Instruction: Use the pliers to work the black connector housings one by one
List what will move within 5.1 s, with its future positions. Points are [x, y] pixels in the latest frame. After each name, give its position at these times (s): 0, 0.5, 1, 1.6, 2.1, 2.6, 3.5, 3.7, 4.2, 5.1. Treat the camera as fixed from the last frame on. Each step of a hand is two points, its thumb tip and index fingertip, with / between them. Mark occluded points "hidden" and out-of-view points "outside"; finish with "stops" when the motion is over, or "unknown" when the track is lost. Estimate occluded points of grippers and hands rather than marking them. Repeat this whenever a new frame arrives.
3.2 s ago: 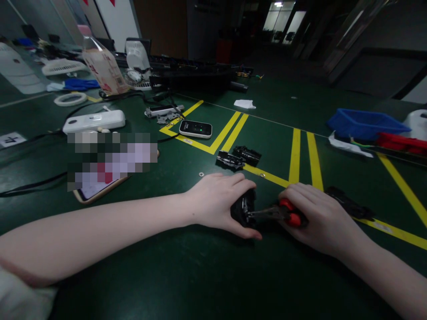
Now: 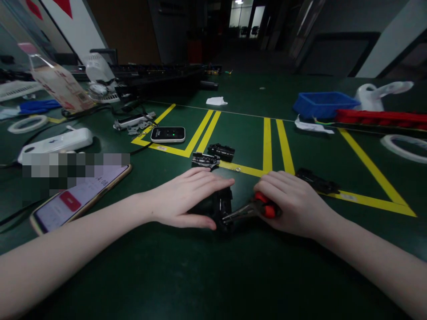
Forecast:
red-handled needle-nose pliers: [260, 206] [262, 198] [262, 195] [261, 195] [264, 193] [263, 193] [270, 197] [269, 205] [270, 202] [273, 203]
black connector housing: [223, 208] [211, 195] [213, 201] [211, 196] [212, 196] [213, 196] [219, 198] [216, 206] [213, 196] [211, 201]
left hand: [218, 231]/[235, 183] [225, 221]/[220, 186] [226, 220]/[228, 199] [225, 216]/[226, 198] [225, 216]/[225, 197] [224, 216]/[227, 197] [233, 226]/[237, 210] [227, 236]/[234, 218] [218, 170]/[231, 180] [214, 179]/[225, 173]

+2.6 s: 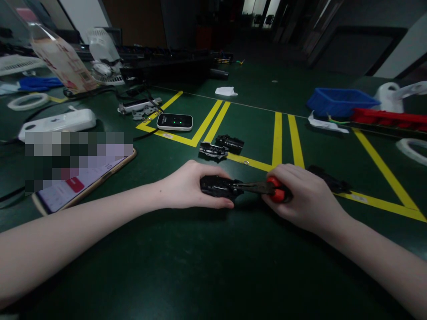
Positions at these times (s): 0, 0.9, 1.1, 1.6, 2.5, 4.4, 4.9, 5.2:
red-handled needle-nose pliers: [273, 188] [281, 193] [280, 200] [283, 197] [285, 199] [274, 220] stops
black connector housing: [220, 188] [228, 190] [225, 197] [222, 187] [219, 192] hidden [224, 219] [224, 215]
left hand: [232, 208]/[236, 190] [245, 218]/[249, 202] [238, 227]/[245, 210] [230, 160]/[242, 173] [225, 170]/[234, 165] unknown
right hand: [265, 190]/[269, 187] [267, 193]/[274, 192] [262, 198]/[269, 196] [263, 196]/[271, 193] [265, 197]/[274, 194] [255, 219]/[267, 215] [257, 216]/[267, 215] [258, 218]/[267, 218]

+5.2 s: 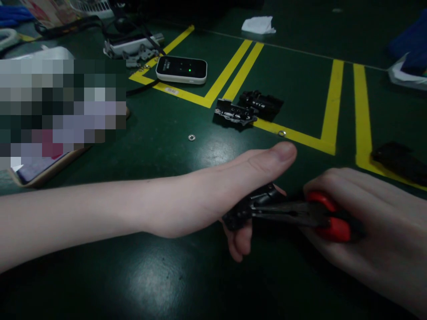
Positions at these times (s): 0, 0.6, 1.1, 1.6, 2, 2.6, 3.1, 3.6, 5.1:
red-handled needle-nose pliers: [324, 216] [324, 207] outside outside [410, 173] [310, 232] [315, 234] [303, 207] [316, 212]
black connector housing: [248, 205] [256, 189] [242, 163] [239, 171] [217, 187] [228, 224] [233, 206] [233, 192] [214, 188]
left hand: [289, 147]/[297, 172] [280, 137]/[296, 151] [251, 130]/[285, 133] [236, 168]/[249, 136] [215, 198]/[215, 180] [231, 238]/[262, 199] [234, 227]/[259, 210] [225, 187]/[244, 172] [206, 197]/[213, 185]
right hand: [299, 213]/[312, 214] [304, 203]/[313, 197] [346, 178]/[361, 146] [367, 177]/[369, 136] [372, 186]/[379, 139] [320, 235]/[326, 189] [319, 234]/[361, 189] [307, 232]/[336, 177] [326, 232]/[347, 186]

